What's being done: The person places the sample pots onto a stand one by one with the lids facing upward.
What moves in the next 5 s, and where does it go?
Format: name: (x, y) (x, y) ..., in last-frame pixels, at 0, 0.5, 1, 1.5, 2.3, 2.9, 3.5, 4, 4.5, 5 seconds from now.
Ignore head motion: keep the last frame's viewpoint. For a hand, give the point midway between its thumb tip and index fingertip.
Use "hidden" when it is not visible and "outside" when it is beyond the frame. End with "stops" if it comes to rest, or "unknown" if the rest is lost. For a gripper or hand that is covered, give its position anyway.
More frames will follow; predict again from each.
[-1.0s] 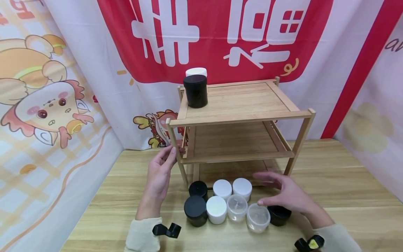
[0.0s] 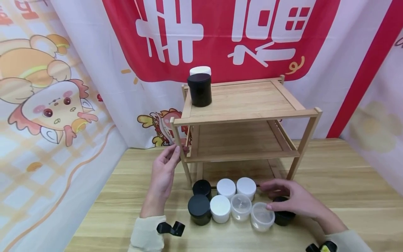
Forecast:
black sample pot: (283, 212) (284, 211) (284, 210) (284, 209) (283, 194) (279, 187) (280, 185) (280, 173) (281, 170) (282, 163)
right hand: (261, 195) (268, 208) (271, 208) (274, 209) (274, 192) (270, 185) (272, 180) (271, 170) (272, 165) (276, 157)

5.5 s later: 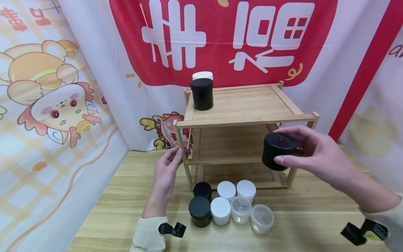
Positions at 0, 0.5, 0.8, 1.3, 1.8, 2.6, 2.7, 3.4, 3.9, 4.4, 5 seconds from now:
black sample pot: (279, 150) (274, 133) (268, 125) (253, 115) (232, 112) (214, 110) (212, 110) (203, 108) stops
right hand: (273, 145) (268, 126) (262, 118) (248, 107) (229, 105) (211, 105) (209, 104) (200, 102) stops

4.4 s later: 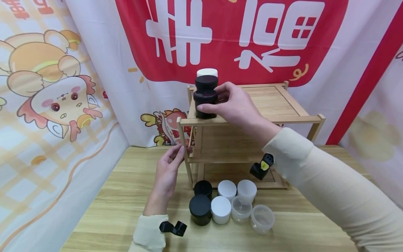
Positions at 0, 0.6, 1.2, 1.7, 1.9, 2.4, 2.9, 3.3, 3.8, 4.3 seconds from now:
right hand: (205, 99) (205, 100) (210, 97) (238, 92) (250, 99) (275, 116) (285, 138) (285, 153) (280, 165) (274, 171)

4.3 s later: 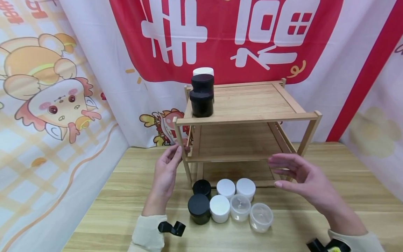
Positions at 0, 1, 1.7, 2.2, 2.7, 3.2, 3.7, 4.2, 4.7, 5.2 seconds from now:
white sample pot: (246, 189) (246, 189) (246, 189) (246, 189) (246, 189) (246, 189) (251, 190) (255, 190) (257, 189) (267, 179)
right hand: (271, 170) (253, 182) (247, 191) (246, 187) (245, 185) (245, 185) (249, 186) (252, 187) (255, 185) (266, 174)

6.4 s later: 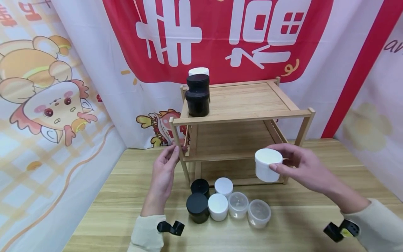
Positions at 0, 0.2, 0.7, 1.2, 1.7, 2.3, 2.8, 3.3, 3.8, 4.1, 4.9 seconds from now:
white sample pot: (268, 165) (269, 164) (271, 162) (271, 149) (266, 122) (240, 94) (222, 92) (220, 89) (219, 85) (218, 84) (217, 83)
right hand: (265, 158) (266, 157) (268, 156) (270, 142) (265, 114) (238, 85) (221, 83) (220, 82) (220, 79) stops

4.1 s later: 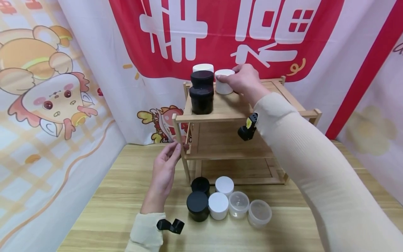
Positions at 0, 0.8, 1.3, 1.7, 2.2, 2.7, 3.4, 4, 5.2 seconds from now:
right hand: (224, 76) (222, 76) (223, 76) (224, 76) (224, 77) (226, 76) (244, 77) (266, 108) (259, 171)

